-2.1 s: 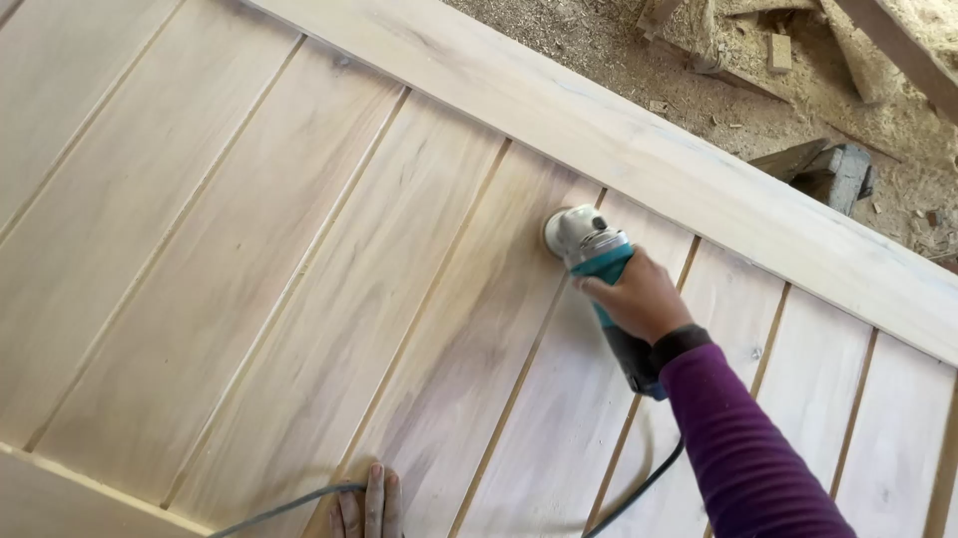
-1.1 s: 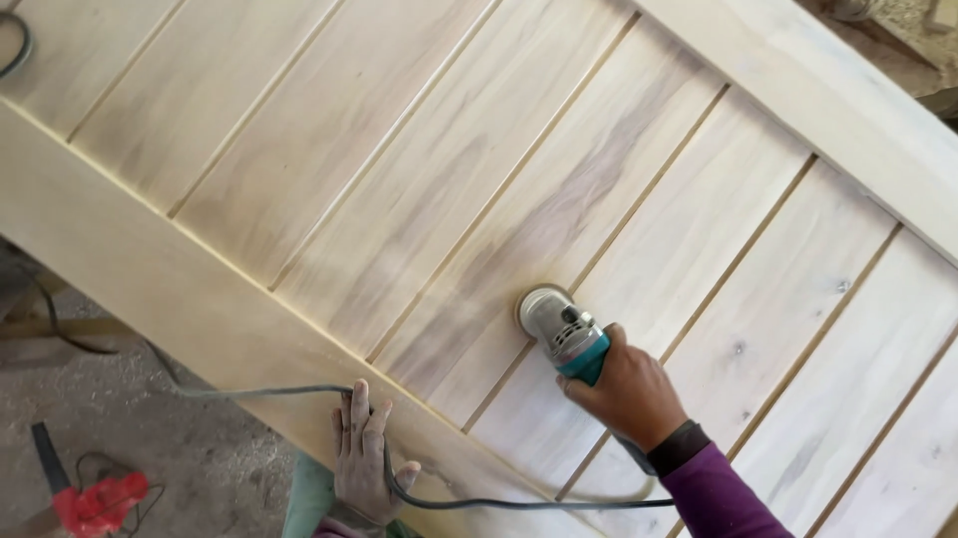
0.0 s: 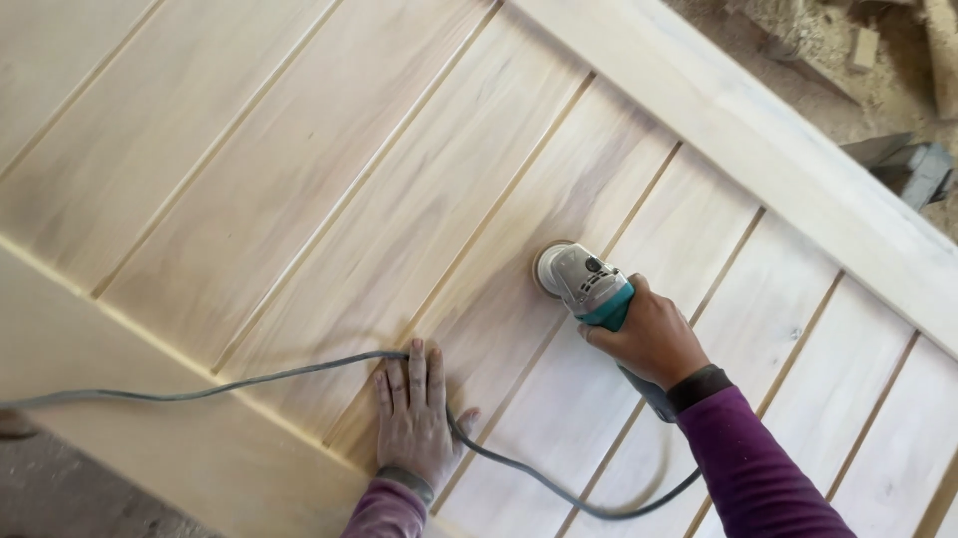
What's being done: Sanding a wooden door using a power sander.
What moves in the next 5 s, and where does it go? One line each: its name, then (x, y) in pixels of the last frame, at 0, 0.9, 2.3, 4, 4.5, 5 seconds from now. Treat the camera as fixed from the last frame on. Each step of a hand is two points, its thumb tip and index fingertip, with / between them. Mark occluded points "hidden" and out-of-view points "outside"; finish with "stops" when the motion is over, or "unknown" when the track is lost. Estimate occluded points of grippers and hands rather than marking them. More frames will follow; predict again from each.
teal and silver power sander: (602, 299) (588, 222) (549, 380) (591, 198) (628, 122) (603, 204)
left hand: (478, 408)/(429, 348) (460, 409)/(417, 345) (335, 525)/(283, 475) unknown
right hand: (584, 332)/(619, 300) (570, 247)/(604, 232) (537, 417)/(569, 374) (573, 230)/(612, 203) (603, 141)/(631, 136) (583, 227)/(608, 206)

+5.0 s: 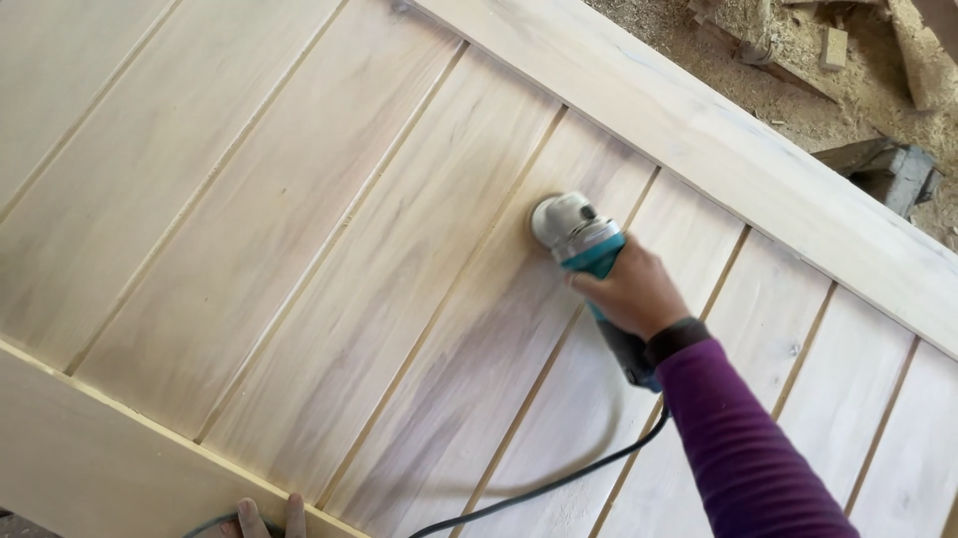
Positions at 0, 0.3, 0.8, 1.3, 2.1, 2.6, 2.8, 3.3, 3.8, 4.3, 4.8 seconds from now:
teal and silver power sander: (593, 251) (502, 341) (433, 456) (555, 298) (627, 253) (522, 407) (482, 476) outside outside outside (557, 486)
left hand: (297, 496)/(294, 491) (332, 519)/(284, 477) outside/(330, 478) (445, 449)/(408, 387) (453, 458)/(415, 394) (361, 531)/(344, 450) outside/(326, 518) outside outside outside outside/(385, 526)
right hand: (574, 275)/(598, 252) (496, 377)/(528, 339) (452, 499)/(465, 441) (543, 338)/(573, 299) (604, 273)/(620, 256) (514, 445)/(545, 406) (488, 516)/(511, 473) outside outside/(437, 537) outside (547, 530)/(577, 475)

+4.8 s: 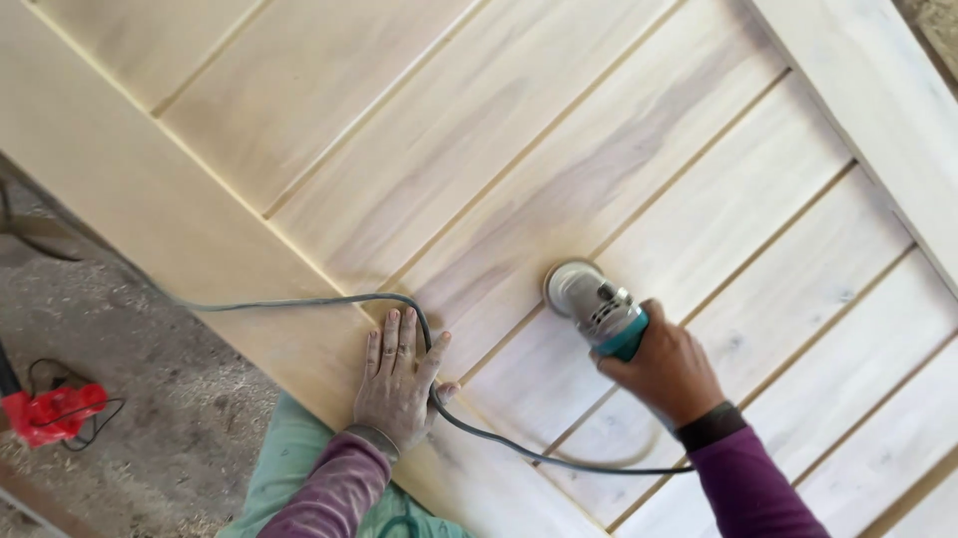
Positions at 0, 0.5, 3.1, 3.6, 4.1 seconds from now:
teal and silver power sander: (615, 326) (719, 186) hidden outside outside
left hand: (455, 384)/(443, 329) (464, 366)/(456, 308) (505, 369)/(493, 322) (514, 380)/(518, 341) (520, 394)/(545, 358)
right hand: (598, 360)/(637, 321) (689, 208)/(727, 190) unknown

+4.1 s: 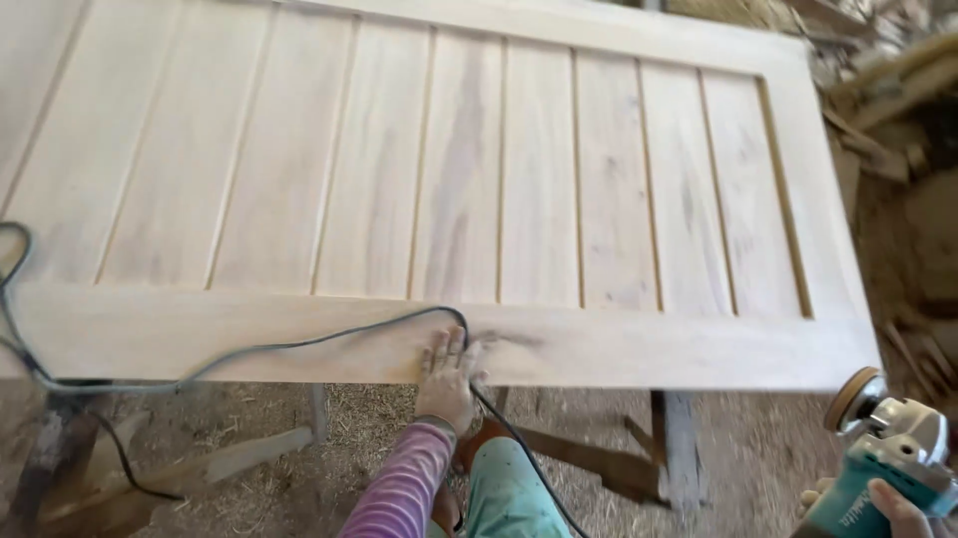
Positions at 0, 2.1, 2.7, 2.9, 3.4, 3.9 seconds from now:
teal and silver power sander: (889, 471) (655, 248) (541, 237) (536, 241) (478, 247) (472, 170)
left hand: (481, 376)/(477, 345) (500, 325)/(461, 333) (517, 317)/(475, 321) stops
right hand: (881, 474)/(880, 452) (648, 269)/(647, 234) (550, 258)/(549, 232) (545, 262)/(542, 236) (491, 261)/(487, 233) (479, 194)/(483, 175)

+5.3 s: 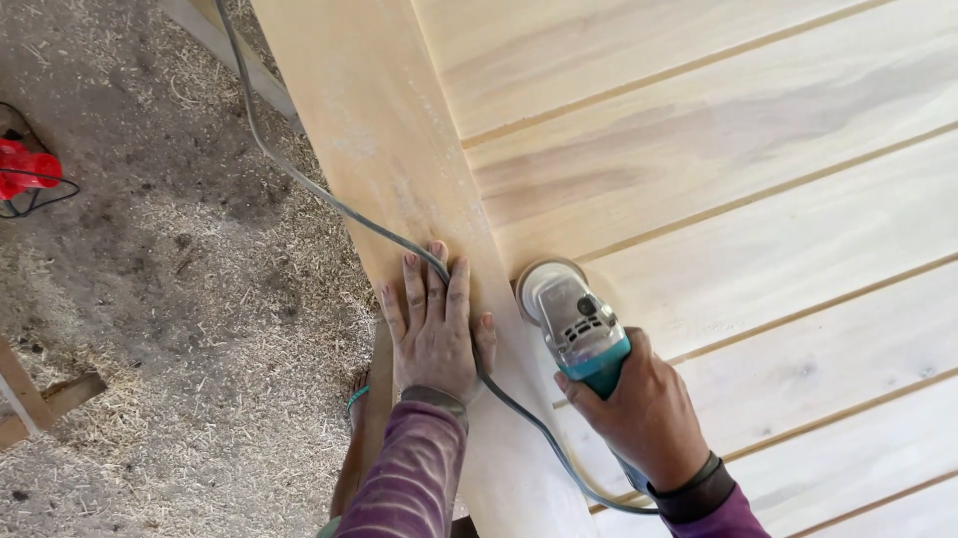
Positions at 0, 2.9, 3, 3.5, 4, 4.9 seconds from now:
teal and silver power sander: (593, 353) outside outside (836, 307) (677, 378) (791, 308)
left hand: (486, 314)/(456, 254) (427, 291)/(422, 258) (455, 291)/(450, 243) (499, 293)/(500, 227) (480, 306)/(488, 233) (495, 302)/(494, 230)
right hand: (562, 377)/(612, 352) outside outside (815, 321)/(836, 328) (655, 394)/(698, 373) (764, 340)/(794, 310)

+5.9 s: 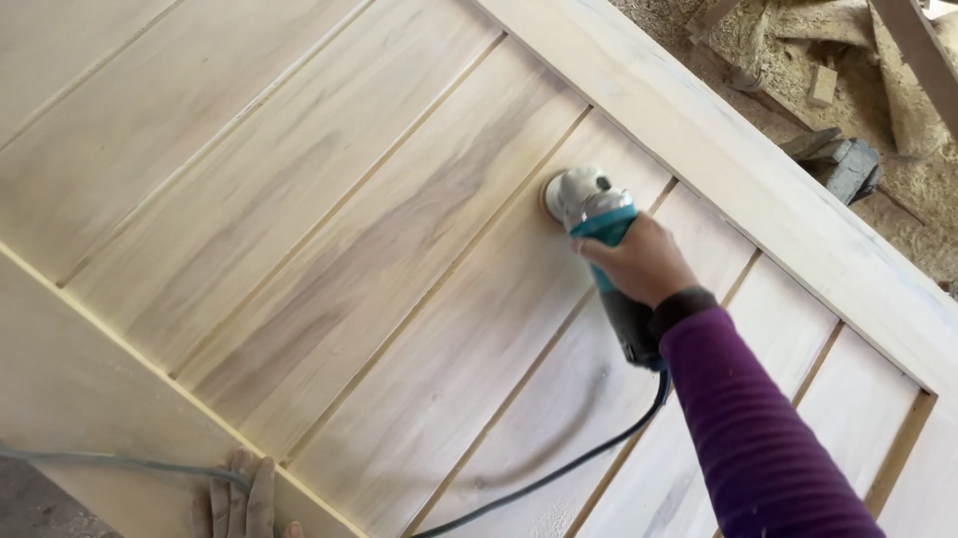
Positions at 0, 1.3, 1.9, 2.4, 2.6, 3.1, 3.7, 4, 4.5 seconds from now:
teal and silver power sander: (603, 226) (443, 454) (495, 344) (356, 473) (370, 474) (384, 451) (397, 466) (483, 340) (598, 199)
right hand: (577, 245)/(597, 241) (447, 499)/(457, 441) (477, 383)/(506, 344) (372, 508)/(391, 452) (396, 501)/(411, 448) (386, 485)/(409, 433) (399, 509)/(415, 448) (473, 381)/(498, 339) (574, 224)/(596, 220)

